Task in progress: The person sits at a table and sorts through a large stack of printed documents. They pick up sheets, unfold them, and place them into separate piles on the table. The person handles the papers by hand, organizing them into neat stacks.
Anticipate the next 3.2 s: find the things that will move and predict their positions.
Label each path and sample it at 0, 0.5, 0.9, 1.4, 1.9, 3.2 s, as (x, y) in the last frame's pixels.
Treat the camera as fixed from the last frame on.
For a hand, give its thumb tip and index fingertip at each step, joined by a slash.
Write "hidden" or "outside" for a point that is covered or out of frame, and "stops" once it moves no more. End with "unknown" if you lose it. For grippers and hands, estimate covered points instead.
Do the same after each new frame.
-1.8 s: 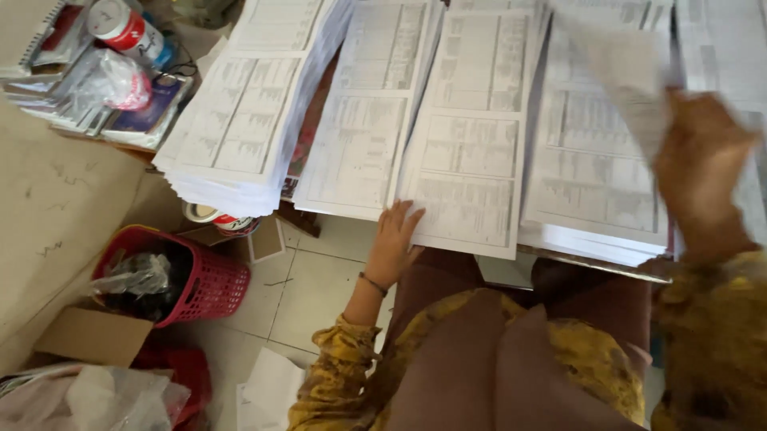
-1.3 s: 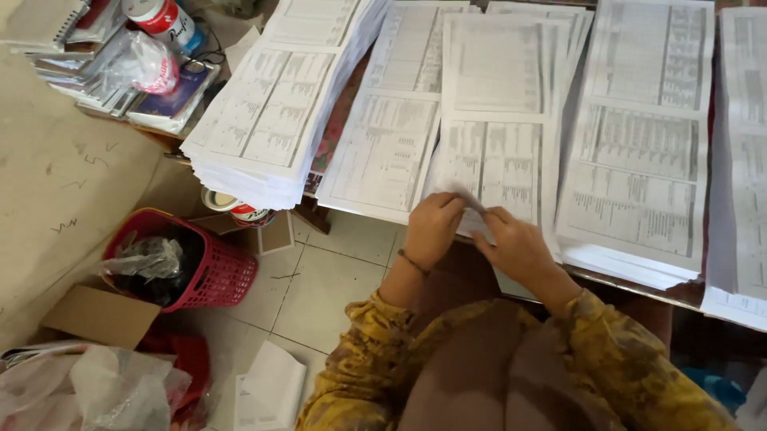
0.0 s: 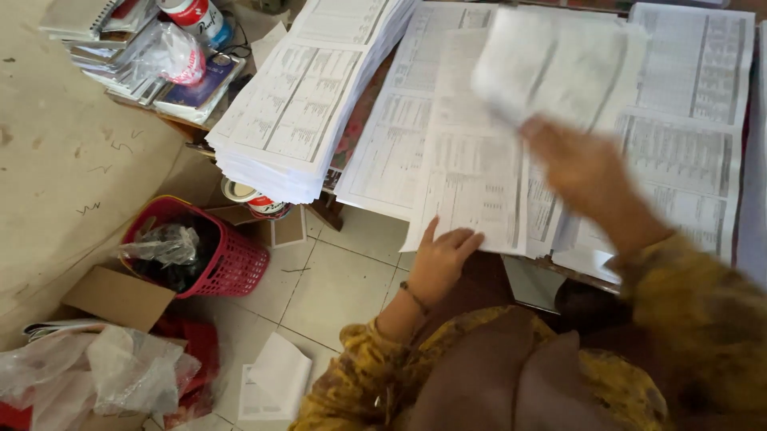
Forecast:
set of long printed sheets: (557, 72) (501, 147) (506, 148) (456, 171) (532, 270) (550, 214)
left hand: (466, 246)/(479, 237) (422, 257)/(426, 249) (449, 248)/(439, 221) (320, 264)/(323, 245) (338, 239)/(351, 240) (392, 169)/(386, 169)
right hand: (554, 154)/(549, 142) (469, 244)/(453, 227) (455, 278)/(445, 222) (627, 218)/(608, 218) (723, 266)/(706, 262) (714, 248)/(735, 238)

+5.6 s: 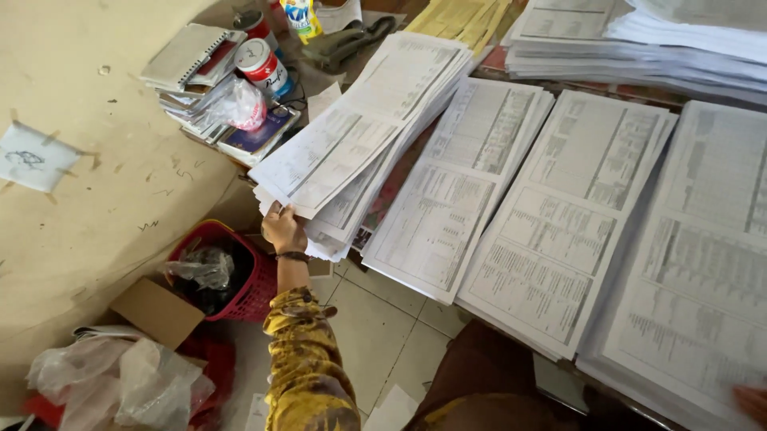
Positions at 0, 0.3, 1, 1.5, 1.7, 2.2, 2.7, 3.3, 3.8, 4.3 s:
set of long printed sheets: outside outside outside outside outside outside outside (672, 197) (622, 234) hidden
left hand: (286, 206)/(279, 198) (285, 204)/(286, 210) (568, 279)/(588, 267) outside outside (699, 398)/(713, 340) (637, 352)/(640, 343) (483, 308)/(492, 305) (424, 292)/(426, 275) (453, 267)/(474, 255)

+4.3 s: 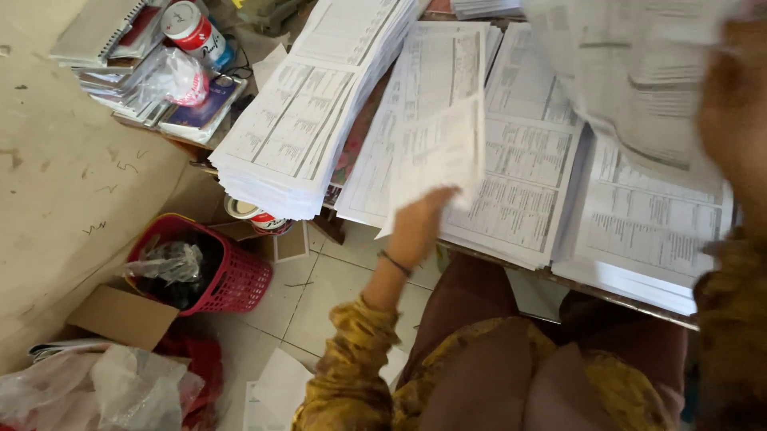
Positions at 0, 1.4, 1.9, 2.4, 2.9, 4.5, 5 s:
set of long printed sheets: hidden (477, 164) (465, 233) (525, 182) (540, 170) (533, 189) (509, 234)
left hand: (432, 204)/(452, 188) (408, 267)/(409, 249) (299, 282)/(310, 272) (331, 187)/(332, 169) (374, 172)/(377, 166) (359, 181)/(367, 179) (354, 223)/(363, 213)

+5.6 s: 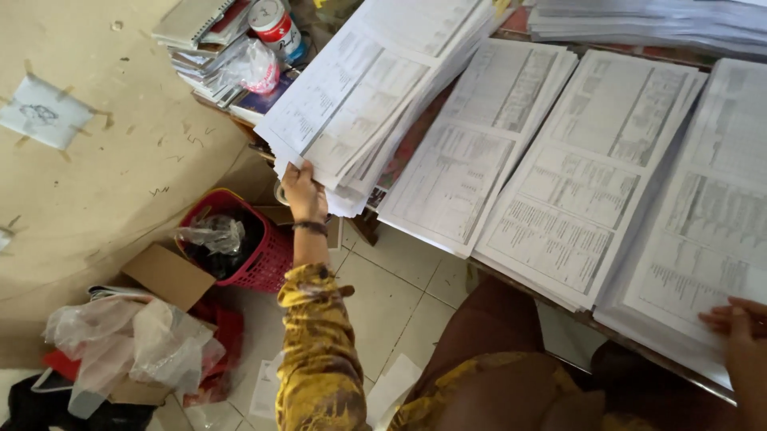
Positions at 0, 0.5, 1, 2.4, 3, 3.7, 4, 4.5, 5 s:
set of long printed sheets: hidden hidden outside outside outside (730, 141) (590, 166) (650, 180) (601, 176)
left hand: (309, 162)/(305, 162) (317, 161)/(317, 156) (402, 230)/(391, 207) outside (631, 312)/(639, 309) (500, 262)/(503, 259) (498, 259)/(509, 254) (452, 259)/(449, 209) (454, 198)/(468, 189)
right hand: (742, 302)/(730, 298) (724, 306)/(719, 303) (708, 316)/(711, 308) outside (724, 331)/(717, 314) (707, 247)/(675, 222) (545, 280)/(540, 263) (717, 224)/(729, 225) unknown

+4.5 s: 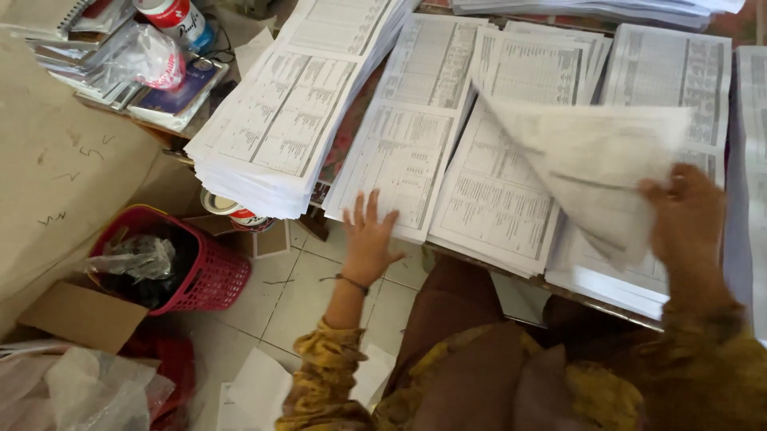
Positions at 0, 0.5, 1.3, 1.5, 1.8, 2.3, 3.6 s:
set of long printed sheets: (581, 150) (539, 151) (466, 154) (462, 159) (445, 167) (487, 240) (516, 240)
left hand: (409, 250)/(400, 200) (404, 190)/(416, 179) (388, 266)/(392, 256) (408, 261)/(407, 247) (377, 271)/(382, 258) (296, 267)/(310, 262) (363, 192)/(359, 185)

